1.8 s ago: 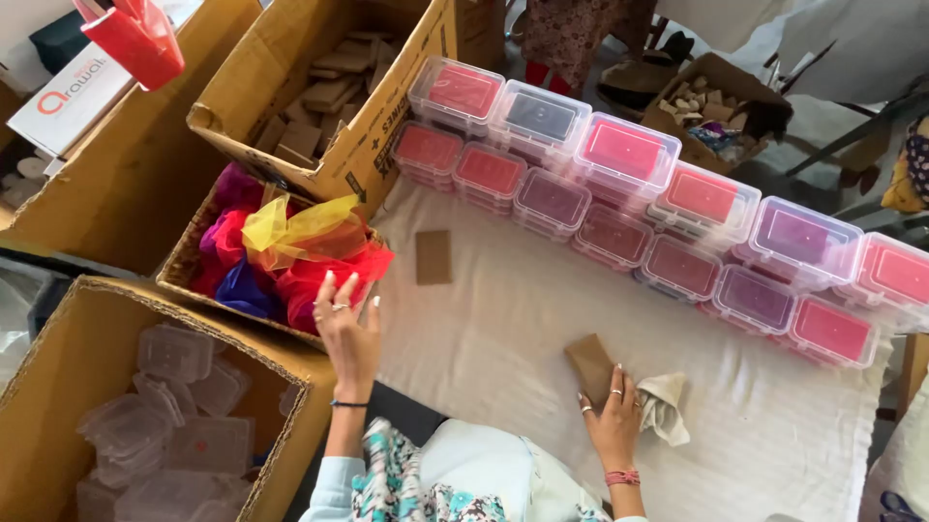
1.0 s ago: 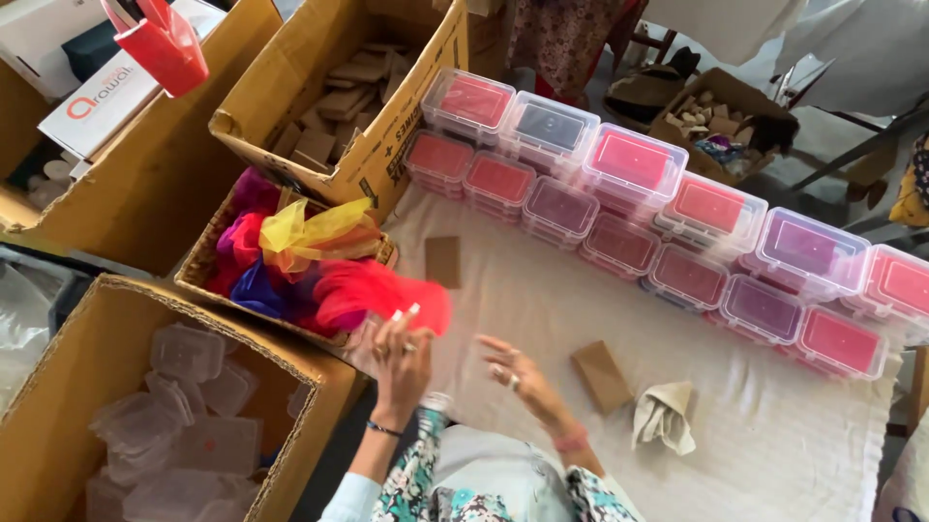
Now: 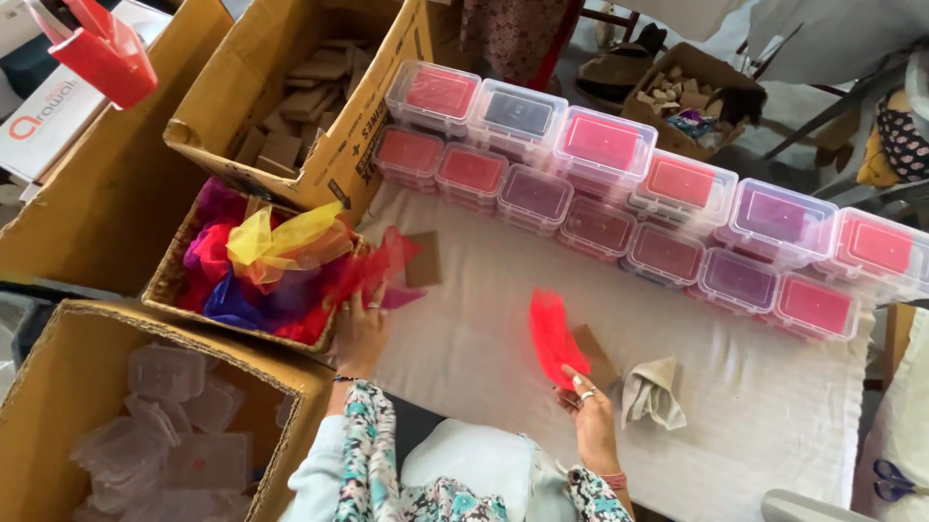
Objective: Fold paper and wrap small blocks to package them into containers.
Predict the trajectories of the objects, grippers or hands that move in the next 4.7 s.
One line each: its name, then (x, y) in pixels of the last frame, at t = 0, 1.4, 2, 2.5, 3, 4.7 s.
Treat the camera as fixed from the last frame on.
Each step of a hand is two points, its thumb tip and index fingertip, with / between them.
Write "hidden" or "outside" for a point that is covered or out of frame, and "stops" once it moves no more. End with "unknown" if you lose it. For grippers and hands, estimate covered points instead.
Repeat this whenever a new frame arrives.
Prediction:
red mesh wrapping sheet: (555, 338) (565, 339) (537, 342) (540, 363) (538, 340) (528, 378)
crumpled dark red mesh fabric: (366, 273) (333, 271) stops
left hand: (379, 315)/(380, 279) (333, 282)/(329, 274) (527, 361)/(506, 340) (521, 348)/(532, 345) (476, 321)/(492, 318) unknown
right hand: (580, 380)/(566, 369) (579, 380)/(575, 366) (546, 390)/(541, 379) (575, 365)/(571, 361) (625, 363)/(617, 349) (613, 371)/(623, 363)

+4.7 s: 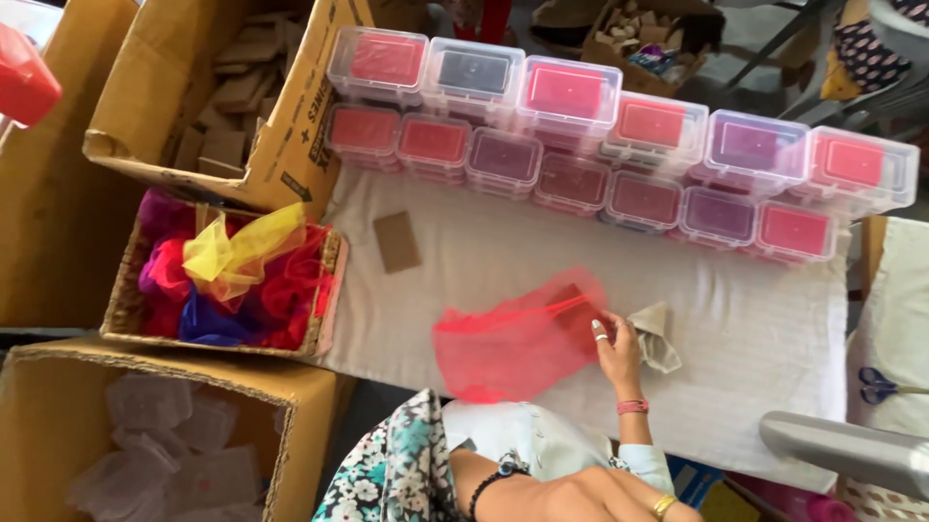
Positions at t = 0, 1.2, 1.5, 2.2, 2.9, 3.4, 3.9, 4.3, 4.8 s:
red mesh wrapping sheet: (515, 344) (527, 344) (533, 336) (535, 284) (526, 281) (518, 277) (516, 278) (517, 279) (523, 295)
brown rectangular block: (575, 316) (575, 316) (575, 311) (574, 301) (589, 337) (523, 312) (504, 316) (504, 316) (524, 348)
right hand: (596, 322)/(605, 312) (586, 330)/(617, 314) (604, 322)/(611, 314) (568, 335)/(598, 297) (588, 366)/(614, 333) (521, 344)/(544, 301) (527, 348)/(557, 335) (583, 353)/(588, 350) (529, 369)/(529, 328)

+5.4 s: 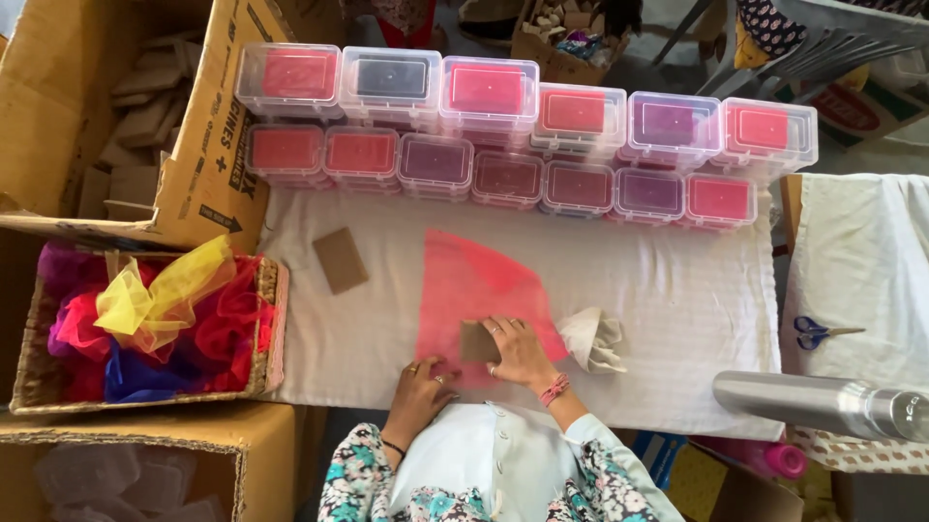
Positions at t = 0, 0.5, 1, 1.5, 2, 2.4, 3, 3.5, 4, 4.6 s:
brown rectangular block: (488, 341) (488, 331) (491, 326) (488, 328) (484, 335) (483, 338) (482, 338) (485, 323) (476, 320) (476, 320)
left hand: (455, 397)/(456, 373) (454, 376)/(456, 369) (461, 318)/(459, 314) (448, 366)/(446, 359) (460, 387)/(467, 366) (461, 382)/(467, 372) (461, 381)/(466, 371) (452, 383)/(463, 378) (444, 387)/(448, 380) (420, 366)/(424, 360)
right hand: (491, 366)/(485, 320) (500, 381)/(500, 341) (519, 315)/(521, 313) (513, 336)/(518, 325) (490, 358)/(485, 315) (492, 360)/(477, 324) (491, 361)/(483, 315) (489, 347)/(483, 303) (496, 387)/(489, 339) (526, 368)/(528, 361)

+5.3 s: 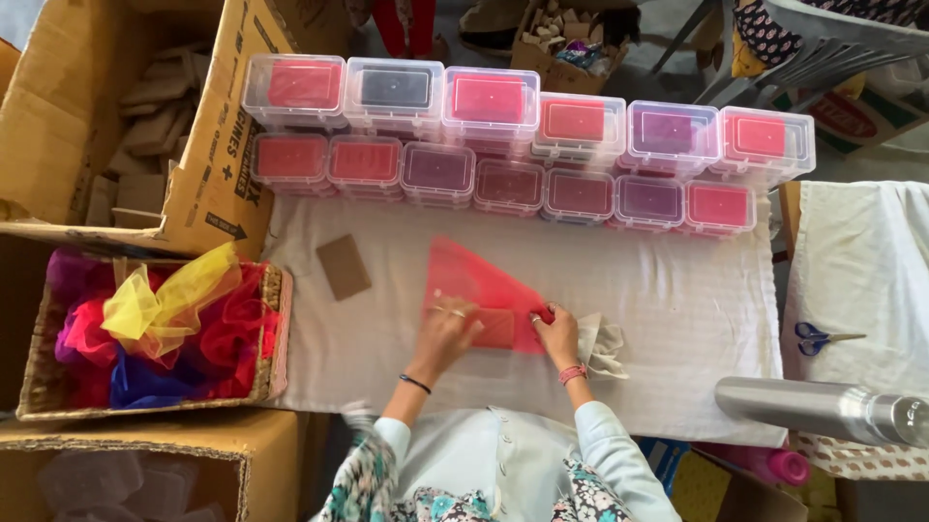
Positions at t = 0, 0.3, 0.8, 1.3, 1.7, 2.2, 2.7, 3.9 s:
red mesh wrapping sheet: (482, 299) (485, 295) (483, 293) (480, 297) (487, 296) (499, 302) stops
brown rectangular block: (485, 328) (485, 327) (487, 335) (489, 342) (490, 340) (488, 351) (486, 348) hidden
left hand: (473, 321)/(468, 301) (480, 347)/(484, 302) (482, 356)/(488, 312) (481, 362)/(490, 319) (475, 328)/(473, 296) (469, 303)/(478, 285) (455, 341)/(450, 324) (486, 348)/(489, 328)
right hand: (532, 314)/(536, 311) (535, 309)/(550, 298) (512, 272)/(516, 266) (514, 260)/(517, 263) (482, 329)/(484, 300) (488, 372)/(487, 325) (487, 371)/(487, 324) (490, 363)/(492, 321)

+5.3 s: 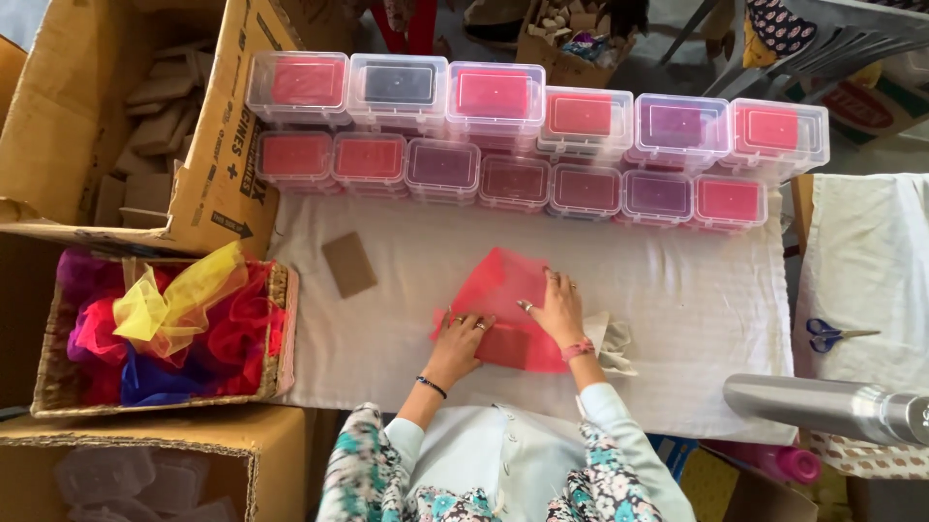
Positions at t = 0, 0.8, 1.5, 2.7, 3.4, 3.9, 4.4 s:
red mesh wrapping sheet: (504, 310) (498, 318) (513, 302) (511, 303) (512, 310) (503, 316) (508, 333)
right hand: (524, 303)/(545, 271) (486, 333)/(494, 316) (522, 345)/(520, 324) (514, 354)/(527, 321) (554, 324)/(564, 303) (518, 279)/(523, 271) (505, 364)/(510, 344)

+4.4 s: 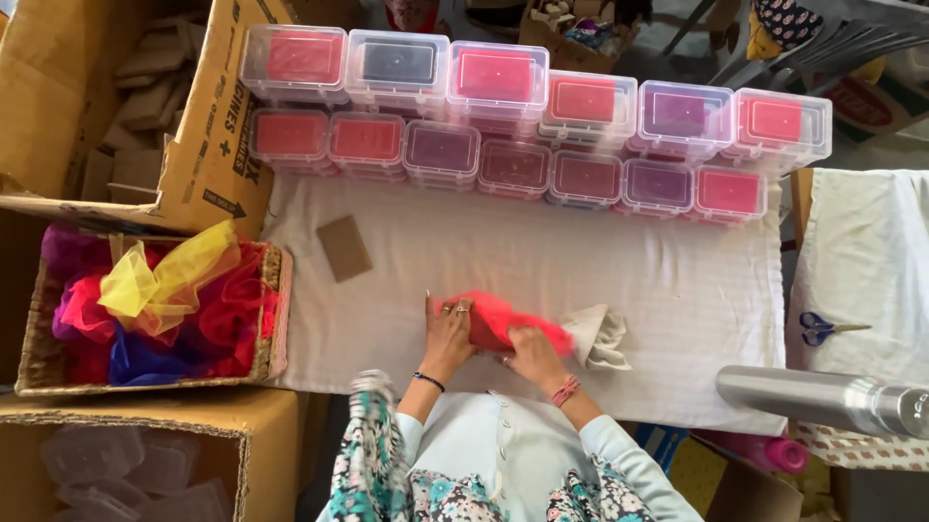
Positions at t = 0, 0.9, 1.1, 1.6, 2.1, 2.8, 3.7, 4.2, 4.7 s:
red mesh wrapping sheet: (501, 323) (498, 329) (499, 329) (501, 328) (499, 328) (500, 307) (500, 303) (486, 293) (474, 291)
brown rectangular block: (491, 332) (491, 336) (491, 335) (492, 334) (491, 335) (500, 310) (494, 303) (496, 299) (490, 303)
left hand: (478, 348)/(469, 303) (465, 352)/(466, 334) (471, 362)/(468, 335) (480, 354)/(478, 333) (476, 355)/(483, 319) (488, 310)/(489, 289) (459, 312)/(460, 305) (437, 300)/(421, 294) (483, 291)/(494, 288)
right hand: (498, 354)/(503, 334) (503, 352)/(493, 320) (505, 353)/(494, 319) (502, 353)/(493, 320) (511, 356)/(494, 320) (518, 304)/(513, 297) (508, 333)/(526, 317) (506, 331)/(525, 326) (488, 334)/(512, 319)

